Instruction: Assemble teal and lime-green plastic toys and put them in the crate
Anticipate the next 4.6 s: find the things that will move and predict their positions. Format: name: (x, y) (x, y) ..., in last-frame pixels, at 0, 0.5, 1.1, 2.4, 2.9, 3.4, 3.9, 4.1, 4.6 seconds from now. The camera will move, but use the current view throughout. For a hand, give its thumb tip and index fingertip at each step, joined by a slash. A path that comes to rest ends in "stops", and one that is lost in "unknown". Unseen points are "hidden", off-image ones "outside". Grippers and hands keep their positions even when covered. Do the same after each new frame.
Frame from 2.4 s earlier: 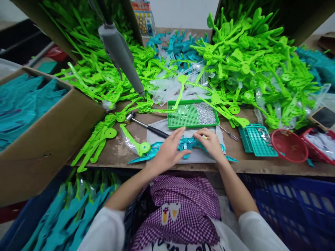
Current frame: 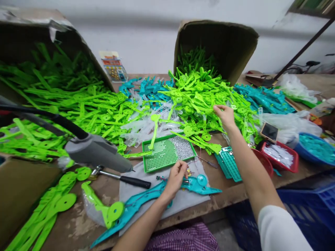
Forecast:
teal plastic toy bow body: (163, 189) (163, 189) (164, 191) (159, 197) (158, 194) (162, 194) stops
lime-green toy limb with round hub: (222, 112) (211, 164) (208, 172) (204, 174) stops
thin red wire: (187, 167) (184, 165) (187, 170) (198, 178) (190, 171) (204, 184) (202, 180) stops
left hand: (188, 164)/(188, 170) (182, 160)/(181, 164) (186, 164)/(186, 168) (198, 181)/(198, 183) (189, 172)/(190, 171) (203, 188)/(207, 183) (201, 180)/(201, 180) (202, 182)/(202, 182) (200, 183)/(200, 185)
right hand: (212, 106)/(213, 107) (222, 185)/(220, 181) (209, 192)/(210, 177) (207, 187)/(205, 186) (214, 182)/(212, 185) (206, 185)/(206, 193) (205, 182)/(204, 181) stops

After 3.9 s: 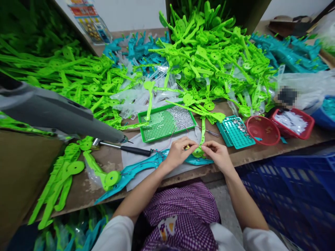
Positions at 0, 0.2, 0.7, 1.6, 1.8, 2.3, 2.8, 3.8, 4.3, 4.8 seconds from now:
lime-green toy limb with round hub: (202, 141) (202, 141) (202, 141) (202, 145) (202, 144) (201, 144) (202, 145) (201, 146) stops
thin red wire: (199, 146) (200, 147) (199, 148) (170, 142) (170, 142) (170, 141) (170, 142) (169, 142) (169, 143) (187, 135)
left hand: (198, 146)/(198, 146) (199, 149)/(200, 148) (197, 149)/(198, 151) (204, 176)/(203, 162) (202, 177)/(202, 163) (200, 177)/(202, 163) (200, 177)/(203, 163) (199, 178)/(202, 166) (198, 179)/(202, 167) (201, 176)/(205, 161)
right hand: (202, 148)/(201, 148) (201, 149)/(201, 149) (200, 149)/(200, 149) (209, 134)/(208, 134) (206, 133)/(205, 134) stops

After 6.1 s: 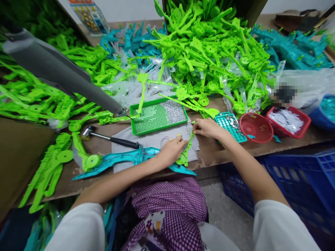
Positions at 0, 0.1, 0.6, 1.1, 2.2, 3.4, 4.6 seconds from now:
right hand: (195, 132)/(195, 132) (195, 132)/(195, 132) (195, 132)/(194, 132) (195, 132)/(194, 132) (195, 132)/(194, 132) (195, 145)/(194, 142) (192, 143)/(188, 141)

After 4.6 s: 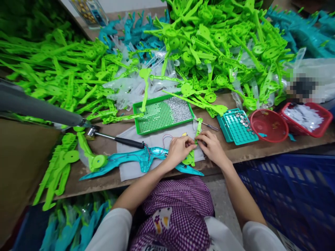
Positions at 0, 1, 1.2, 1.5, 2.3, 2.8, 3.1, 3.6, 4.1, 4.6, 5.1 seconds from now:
left hand: (196, 146)/(194, 144) (196, 146)/(191, 143) (196, 147)/(191, 143) (196, 146)/(194, 144) (195, 146)/(198, 142) (194, 147)/(194, 144) (192, 148)/(194, 146) (188, 148)/(196, 147) stops

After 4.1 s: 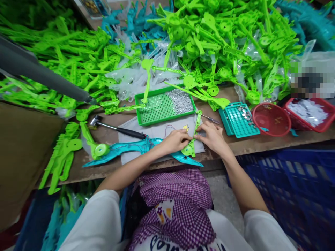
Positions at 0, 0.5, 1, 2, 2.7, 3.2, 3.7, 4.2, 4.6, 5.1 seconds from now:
thin red wire: (169, 127) (168, 127) (167, 126) (167, 127) (167, 132) (161, 142) (160, 143) (185, 141) (185, 141) (185, 144)
left hand: (188, 140)/(194, 140) (187, 140)/(193, 140) (188, 139)/(194, 139) (187, 139)/(195, 139) (190, 140)/(187, 140) (181, 150)/(193, 146) (180, 150)/(190, 146) (177, 152)/(183, 149) (178, 153)/(184, 149) (175, 156)/(185, 150)
right hand: (195, 134)/(197, 133) (196, 137)/(196, 132) (197, 139)/(195, 139) (194, 137)/(198, 135) (194, 137)/(200, 136) (195, 136)/(200, 135) (198, 137)/(196, 134) (199, 149)/(188, 143) (199, 150)/(189, 146) (197, 153)/(187, 146)

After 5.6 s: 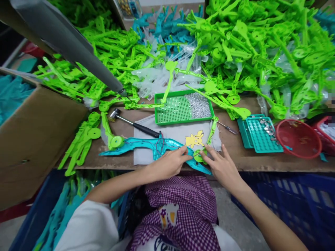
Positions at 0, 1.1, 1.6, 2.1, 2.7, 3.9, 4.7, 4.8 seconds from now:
left hand: (183, 160)/(193, 159) (180, 149)/(186, 153) (181, 147)/(183, 152) (182, 144)/(187, 151) (194, 158)/(202, 150) (191, 153)/(200, 146) (184, 149)/(184, 148) (185, 148)/(184, 148)
right hand: (212, 160)/(200, 153) (195, 165)/(189, 156) (194, 164)/(188, 155) (230, 150)/(228, 140) (221, 150)/(217, 143) (213, 151)/(211, 141) (197, 159)/(193, 154) (195, 160)/(192, 155)

